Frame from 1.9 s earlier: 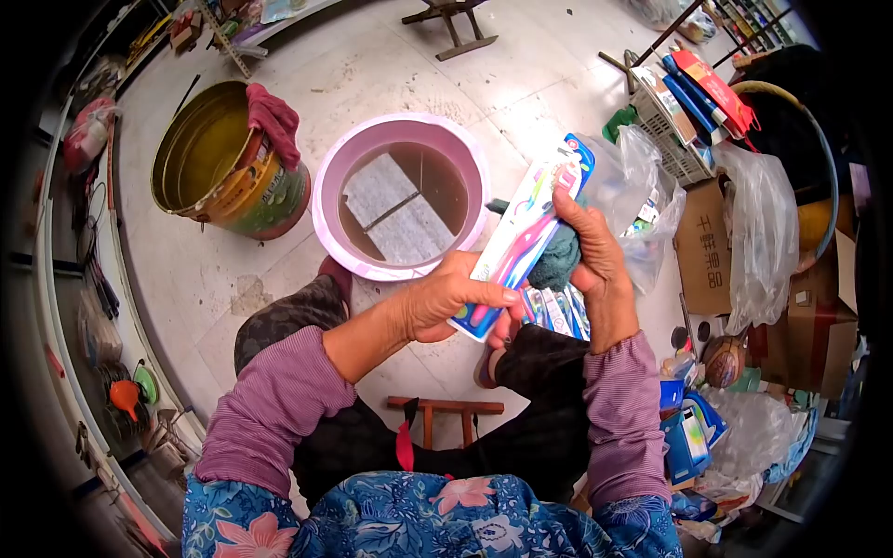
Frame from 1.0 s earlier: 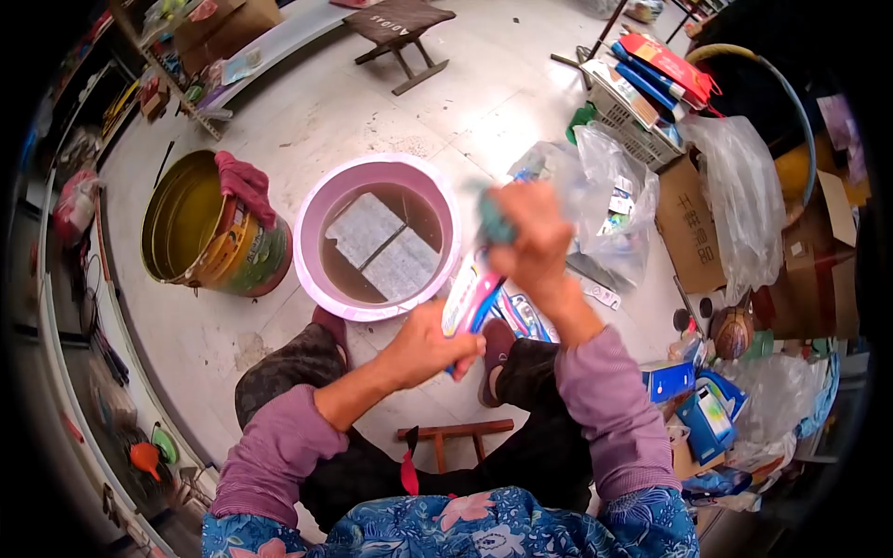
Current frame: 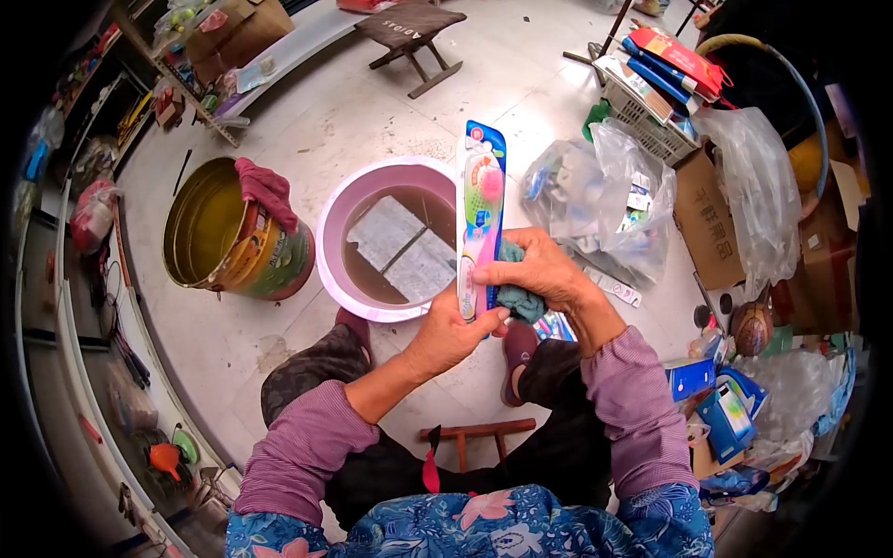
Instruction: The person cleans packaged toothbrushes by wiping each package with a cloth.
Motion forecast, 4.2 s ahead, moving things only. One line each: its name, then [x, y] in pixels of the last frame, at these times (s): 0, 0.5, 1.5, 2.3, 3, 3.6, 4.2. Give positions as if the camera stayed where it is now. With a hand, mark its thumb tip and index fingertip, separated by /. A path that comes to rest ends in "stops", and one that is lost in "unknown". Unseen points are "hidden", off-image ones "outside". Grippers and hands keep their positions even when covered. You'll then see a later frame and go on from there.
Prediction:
green cloth: [518, 290] [529, 290] [521, 234] [492, 265] [523, 204] [577, 215] [505, 257]
pink toothbrush in blue-and-white package: [481, 220] [471, 276] [487, 293] [490, 276] [493, 294] [485, 274] [492, 300]
left hand: [503, 314]/[498, 290] [418, 238]/[436, 257] [487, 319]/[509, 317] [495, 323]/[491, 326] [499, 338]/[496, 345] [477, 281]/[495, 295] [485, 293]/[495, 313]
right hand: [478, 267]/[476, 264] [526, 313]/[524, 289] [516, 234]/[519, 216] [483, 271]/[494, 247] [521, 209]/[520, 191] [597, 186]/[593, 167] [477, 271]/[471, 257]

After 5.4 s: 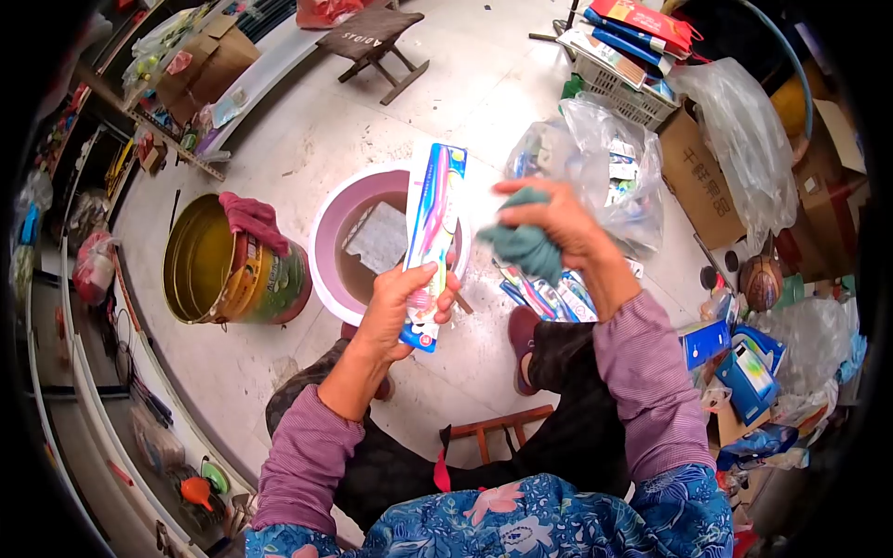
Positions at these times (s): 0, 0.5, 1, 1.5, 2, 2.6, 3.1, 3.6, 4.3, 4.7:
green cloth: [525, 241] [549, 279] [674, 226] [661, 170] [653, 209] [658, 289] [659, 317] [638, 229] [745, 196] [762, 242]
pink toothbrush in blue-and-white package: [433, 244] [565, 221] [690, 183] [620, 153] [631, 168] [631, 168] [631, 168] [631, 168] hidden hidden
clear plastic bag of packaged toothbrushes: [593, 170] [593, 170] [593, 170] [593, 170] [593, 170] [597, 174] [600, 193] [595, 186] [615, 179] [612, 187]
left hand: [429, 264]/[452, 261] [462, 272]/[492, 287] [486, 275]/[490, 279] [492, 277]/[491, 282] [490, 292]/[488, 293] [503, 295]/[498, 296] [525, 259]/[502, 246] [623, 164]/[600, 161] [573, 114]/[576, 108] [557, 123]/[563, 125]
right hand: [504, 216]/[497, 195] [515, 245]/[508, 227] [671, 185]/[670, 194] [619, 171]/[620, 171] [621, 199]/[618, 193] [651, 271]/[652, 266] [654, 306]/[653, 298] [646, 203]/[646, 202] [770, 168]/[769, 162] [788, 215]/[786, 212]

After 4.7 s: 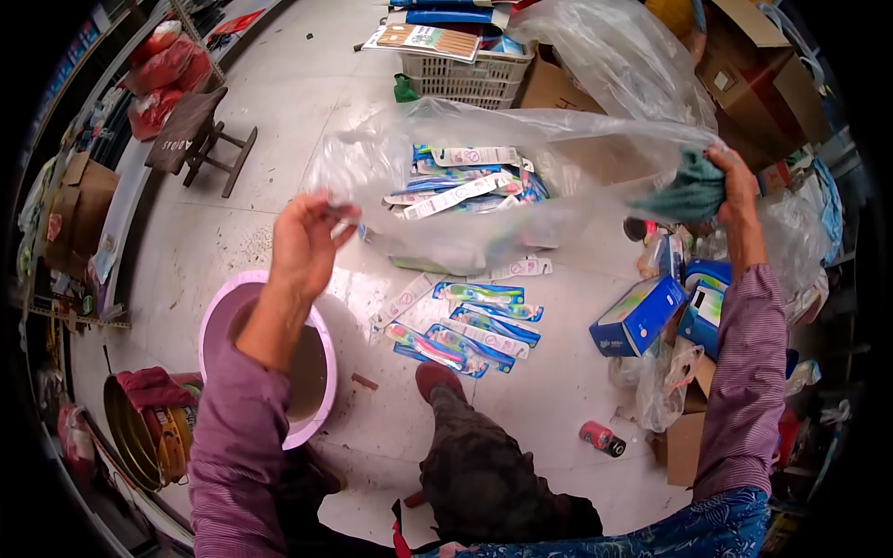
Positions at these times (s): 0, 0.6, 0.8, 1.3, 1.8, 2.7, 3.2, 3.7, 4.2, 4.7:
green cloth: [687, 194] [654, 332] [555, 398] [490, 314] [498, 291] [486, 289] [452, 300] [415, 311] [424, 322] [407, 323]
left hand: [319, 199]/[328, 197] [344, 277]/[340, 256] [344, 400]/[355, 390] [346, 443]/[357, 435] [335, 451]/[344, 439] [342, 449]/[351, 435] [346, 448]/[356, 435] [342, 453]/[351, 436] [338, 456]/[350, 440] [346, 458]/[348, 445]
right hand: [714, 147]/[710, 141] [674, 313]/[674, 309] [548, 371]/[548, 358] [475, 292]/[468, 265] [489, 266]/[481, 250] [486, 273]/[487, 273] [464, 311]/[465, 311] [406, 305]/[401, 300] [405, 316]/[402, 309] [404, 308]/[399, 303]

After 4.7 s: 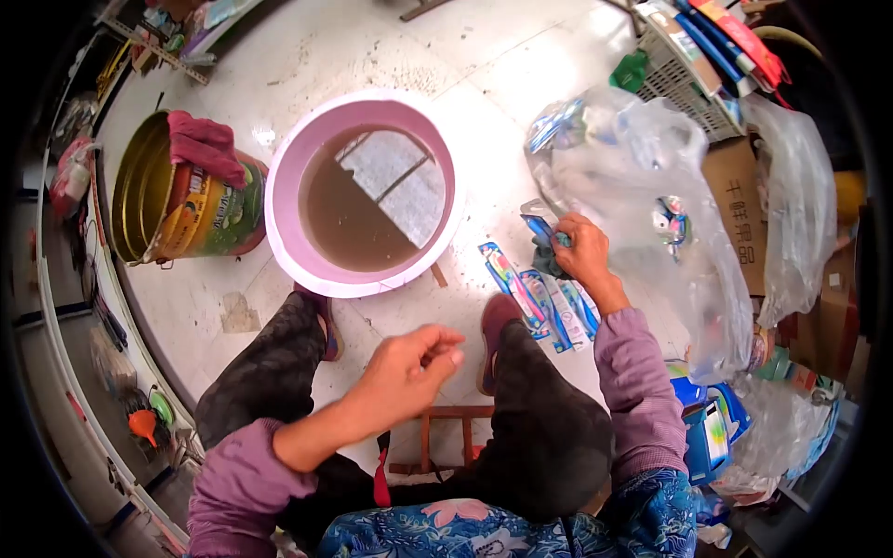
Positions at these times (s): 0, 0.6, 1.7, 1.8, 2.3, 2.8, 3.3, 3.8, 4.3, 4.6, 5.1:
green cloth: [550, 257] [548, 512] outside [432, 555] [466, 489] [554, 439] [475, 545] [488, 536] outside [426, 510] [412, 488]
pair of white-backed toothbrush packages: [547, 230] [534, 409] [435, 507] [431, 499] [439, 498] [439, 492] [424, 473] [422, 492] [426, 449] [423, 498] [426, 496]
left hand: [459, 363]/[457, 346] [400, 514]/[457, 455] outside outside/[448, 548] [453, 556]/[457, 542] outside/[453, 545] [439, 544]/[404, 499] outside/[428, 525] [427, 535]/[414, 514] outside/[434, 537] outside/[436, 531]
right hand: [558, 242]/[556, 234] [622, 488]/[619, 464] outside [433, 547]/[437, 553] [463, 485]/[478, 487] [563, 425]/[580, 415] [447, 543]/[448, 526] [466, 531]/[447, 510] outside [418, 504]/[420, 513] [418, 480]/[425, 495]

